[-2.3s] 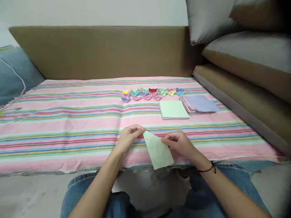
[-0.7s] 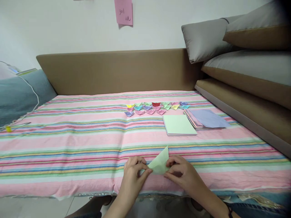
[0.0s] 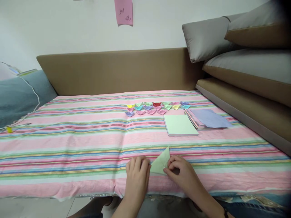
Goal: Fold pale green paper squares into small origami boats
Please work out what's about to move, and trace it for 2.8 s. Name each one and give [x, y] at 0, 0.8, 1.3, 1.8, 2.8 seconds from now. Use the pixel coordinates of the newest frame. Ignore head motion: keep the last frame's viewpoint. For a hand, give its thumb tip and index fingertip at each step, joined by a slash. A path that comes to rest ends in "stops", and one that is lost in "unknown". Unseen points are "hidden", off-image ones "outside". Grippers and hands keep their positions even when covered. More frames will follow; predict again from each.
left hand: [149, 166]/[150, 164] [167, 186]/[165, 168] [166, 185]/[164, 168] [167, 193]/[171, 174] [167, 200]/[171, 175]
right hand: [166, 168]/[172, 176] [167, 167]/[173, 173] [171, 170]/[170, 166] [171, 164]/[170, 166] [170, 170]/[171, 166]

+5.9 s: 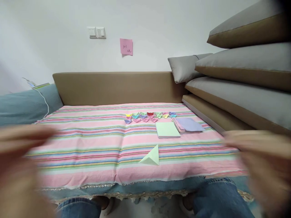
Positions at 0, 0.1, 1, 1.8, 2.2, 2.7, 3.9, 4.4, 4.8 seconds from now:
pale green folded paper: [152, 156] [152, 156] [154, 153] [155, 161] [154, 166] [154, 164] [155, 154] [151, 149] [151, 150]

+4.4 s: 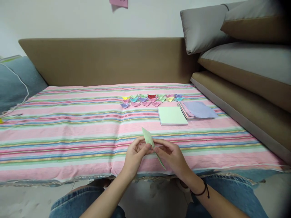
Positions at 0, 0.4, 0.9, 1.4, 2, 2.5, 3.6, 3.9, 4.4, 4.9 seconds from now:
pale green folded paper: [151, 144] [152, 144] [155, 149] [161, 147] [165, 154] [151, 136] [152, 141] [151, 142] [157, 149] [155, 149]
left hand: [150, 144]/[150, 138] [153, 144]/[152, 138] [152, 147]/[153, 147] [154, 151]/[156, 140] [157, 156]/[158, 146] [146, 142]/[145, 143] [149, 145]/[146, 150] [158, 155]/[156, 158] [159, 155]/[158, 159] [164, 167]/[167, 175]
right hand: [154, 148]/[151, 140] [155, 150]/[151, 139] [157, 148]/[150, 140] [157, 148]/[155, 141] [154, 150]/[155, 147] [166, 136]/[154, 139] [151, 148]/[151, 146] [157, 142]/[155, 142] [159, 141]/[162, 143] [155, 141]/[155, 137]

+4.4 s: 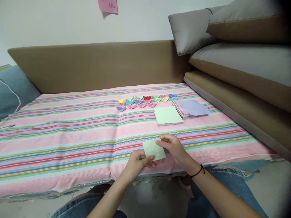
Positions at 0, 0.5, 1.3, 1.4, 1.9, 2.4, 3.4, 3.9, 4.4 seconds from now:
pale green folded paper: [154, 150] [153, 150] [154, 149] [154, 149] [153, 151] [153, 155] stops
left hand: [156, 155]/[156, 159] [162, 167]/[166, 175] [156, 163]/[156, 149] [157, 166]/[156, 149] [152, 164]/[154, 154] [148, 160]/[149, 156] [146, 154]/[145, 156] [145, 153]/[145, 155] [144, 151]/[144, 154]
right hand: [156, 141]/[159, 144] [153, 142]/[152, 138] [158, 149]/[152, 142] [160, 151]/[153, 145] [157, 161]/[153, 150] [159, 162]/[156, 155] [159, 156]/[158, 156] [159, 151]/[160, 156] [160, 151]/[162, 155]

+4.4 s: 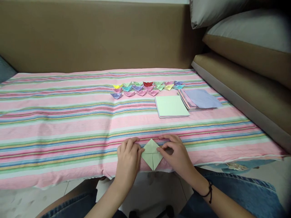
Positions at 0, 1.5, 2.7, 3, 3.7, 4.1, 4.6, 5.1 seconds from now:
left hand: [141, 148]/[142, 151] [160, 174]/[156, 152] [146, 154]/[147, 142] [144, 149]/[145, 141] [144, 148]/[144, 144] [141, 147]/[145, 145] [160, 176]/[157, 157] [158, 170]/[154, 157]
right hand: [160, 147]/[163, 153] [159, 146]/[162, 153] [159, 146]/[162, 153] [159, 146]/[162, 153] [161, 147]/[164, 151] [160, 147]/[153, 144] stops

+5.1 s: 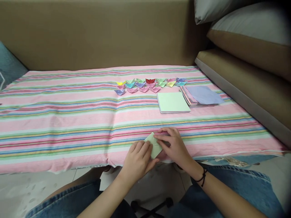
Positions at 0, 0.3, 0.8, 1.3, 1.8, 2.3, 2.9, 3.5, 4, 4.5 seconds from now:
pale green folded paper: [154, 145] [153, 146] [153, 146] [153, 145] [154, 145] [153, 146] [150, 139] [151, 142] [145, 138] [144, 137]
left hand: [158, 159]/[154, 148] [149, 156]/[147, 147] [151, 161]/[151, 146] [156, 163]/[152, 146] [157, 169]/[158, 145] [151, 160]/[144, 144] [148, 148]/[143, 131] [150, 141]/[148, 143] [144, 138]/[130, 132] [135, 132]/[124, 126]
right hand: [159, 138]/[152, 136] [159, 139]/[153, 136] [159, 139]/[153, 136] [157, 141]/[154, 135] [166, 139]/[159, 136] [157, 155]/[155, 144] [160, 140]/[156, 142] [152, 144]/[152, 144] [154, 139]/[155, 142] [156, 146]/[163, 149]

